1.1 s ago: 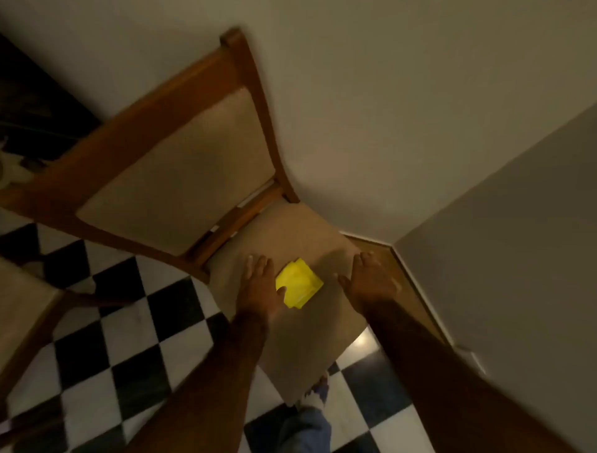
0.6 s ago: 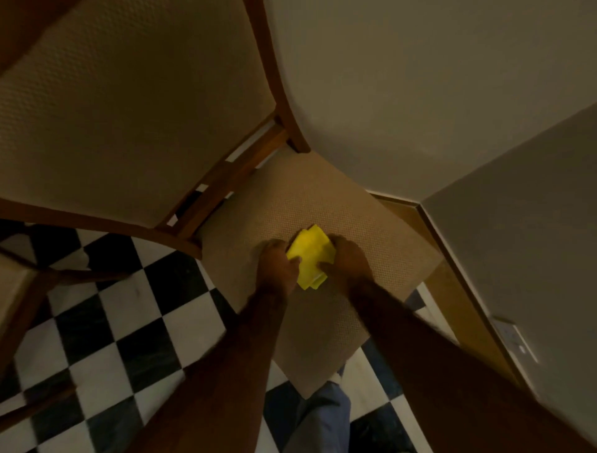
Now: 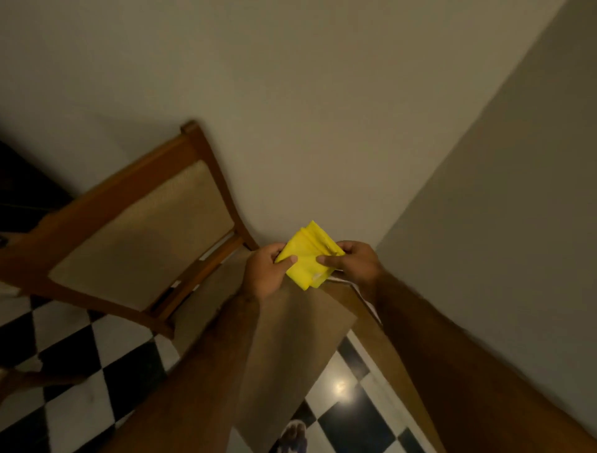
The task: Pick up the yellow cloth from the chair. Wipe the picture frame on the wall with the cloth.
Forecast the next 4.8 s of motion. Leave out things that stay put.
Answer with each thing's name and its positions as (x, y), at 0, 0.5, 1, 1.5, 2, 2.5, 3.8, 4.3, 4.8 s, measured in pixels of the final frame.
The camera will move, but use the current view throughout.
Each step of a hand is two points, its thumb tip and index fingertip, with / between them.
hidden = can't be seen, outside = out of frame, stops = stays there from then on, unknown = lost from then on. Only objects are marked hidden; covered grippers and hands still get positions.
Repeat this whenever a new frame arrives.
folded yellow cloth: (310, 255) outside hidden hidden hidden hidden hidden hidden hidden
left hand: (299, 256)/(295, 252) outside unknown
right hand: (323, 261)/(328, 250) outside unknown

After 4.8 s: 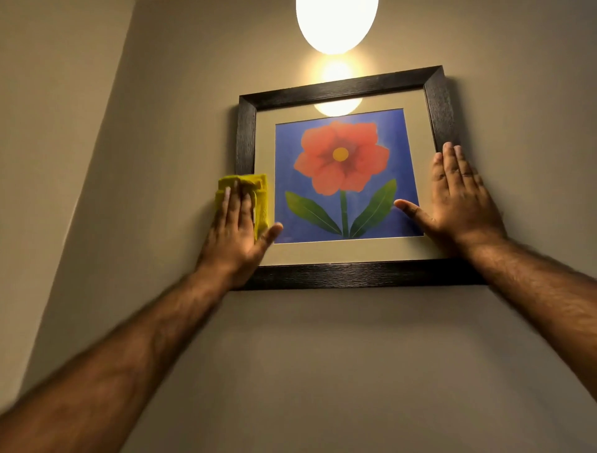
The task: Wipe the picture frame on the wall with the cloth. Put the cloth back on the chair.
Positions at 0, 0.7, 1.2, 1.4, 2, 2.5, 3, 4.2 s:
folded yellow cloth: (243, 204) (243, 194) (242, 198) (239, 196) (239, 194) (205, 206) (7, 320) hidden
left hand: (276, 220)/(242, 184) (263, 209)/(246, 185) (242, 193)/(236, 176) (237, 195)/(214, 172) (235, 193)/(224, 179) (189, 205)/(185, 188) outside unknown
right hand: (401, 201)/(445, 154) (402, 201)/(446, 154) (402, 202)/(446, 154) (402, 202)/(446, 154) (393, 190)/(441, 146) (207, 220)/(231, 219) (33, 349)/(52, 343) unknown

